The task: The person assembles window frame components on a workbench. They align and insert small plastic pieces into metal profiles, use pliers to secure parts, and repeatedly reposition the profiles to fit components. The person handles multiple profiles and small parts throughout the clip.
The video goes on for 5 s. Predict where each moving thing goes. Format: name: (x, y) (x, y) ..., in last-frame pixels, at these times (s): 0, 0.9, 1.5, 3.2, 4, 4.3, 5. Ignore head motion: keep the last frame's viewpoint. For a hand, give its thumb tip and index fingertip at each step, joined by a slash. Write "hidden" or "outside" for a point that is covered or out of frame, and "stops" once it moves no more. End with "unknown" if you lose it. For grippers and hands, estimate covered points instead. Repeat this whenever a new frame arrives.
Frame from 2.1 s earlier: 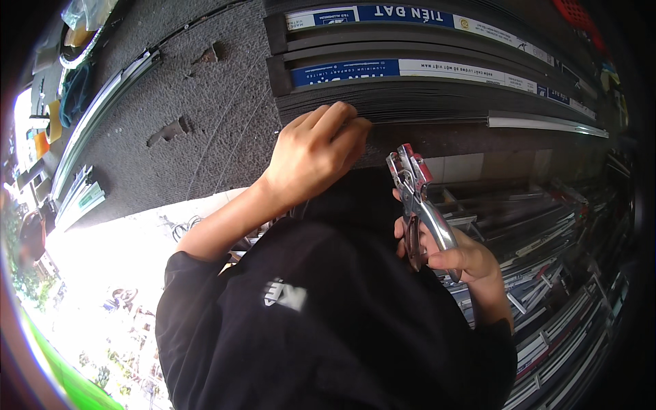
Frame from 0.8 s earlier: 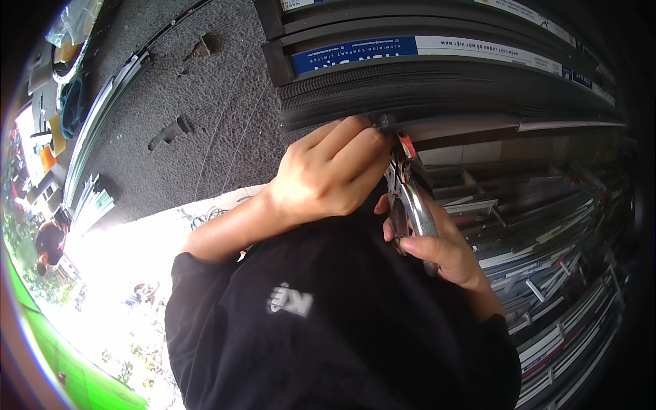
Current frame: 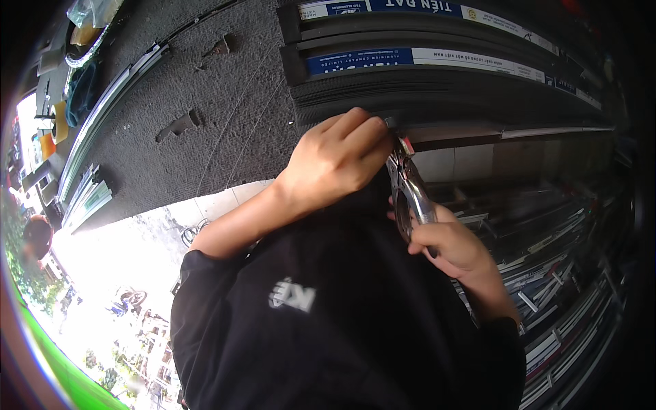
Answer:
silver crimping pliers: (409, 184) (503, 86) (492, 48) outside outside hidden outside
left hand: (378, 158)/(387, 143) (359, 19)/(352, 11) outside outside outside outside outside
right hand: (407, 233)/(393, 203) (559, 114)/(545, 98) (525, 77)/(516, 0) outside outside unknown

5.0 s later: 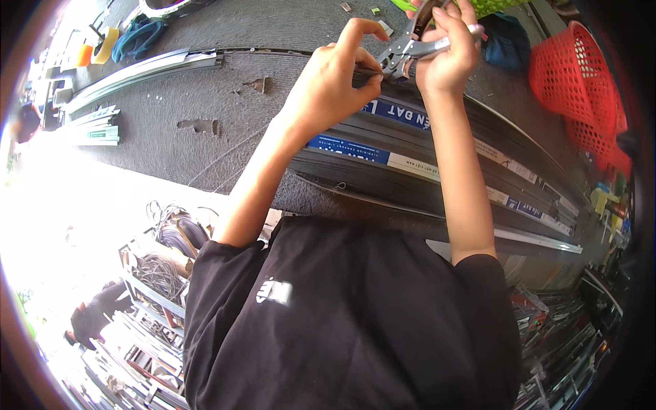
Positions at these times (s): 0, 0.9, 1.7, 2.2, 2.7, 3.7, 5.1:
silver crimping pliers: (415, 46) (393, 27) (383, 6) (498, 223) (498, 289) (617, 170) hidden
left hand: (379, 79)/(381, 36) (376, 72)/(375, 38) (360, 72)/(353, 42) (383, 102)/(393, 72) (511, 288)/(496, 277) (601, 235)/(594, 227) (556, 217)/(550, 205)
right hand: (446, 19)/outside outside outside (494, 240)/(488, 265) (492, 314)/(494, 304) (618, 173)/(613, 174) (585, 233)/(583, 230)

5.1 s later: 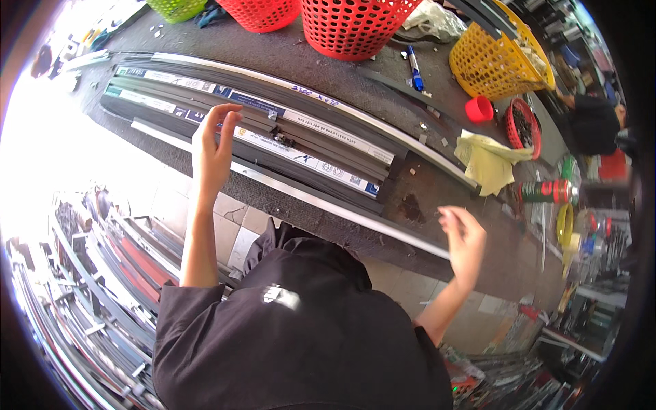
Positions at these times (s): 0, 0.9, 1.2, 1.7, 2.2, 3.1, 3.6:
bundle of yellow paper slips: (489, 161) (489, 161) (489, 161) (480, 153) (503, 115) (527, 142) (527, 142)
green-handled rusty pliers: (509, 210) (509, 210) (509, 210) (509, 210) (511, 211) (513, 213) (490, 207)
long profile with white handwritten face: (311, 95) (311, 95) (311, 95) (311, 95) (311, 95) (330, 118) (335, 123)
left hand: (232, 113)/(239, 109) (256, 124)/(257, 113) (307, 135)/(310, 127) (454, 189)/(460, 176) (470, 172)/(476, 160) (453, 182)/(457, 175) (448, 192)/(457, 175)
right hand: (447, 212)/(443, 209) (421, 206)/(423, 205) (460, 228)/(462, 226) (483, 173)/(495, 157) (539, 121)/(539, 125) (512, 224)/(521, 214) (493, 229)/(492, 224)

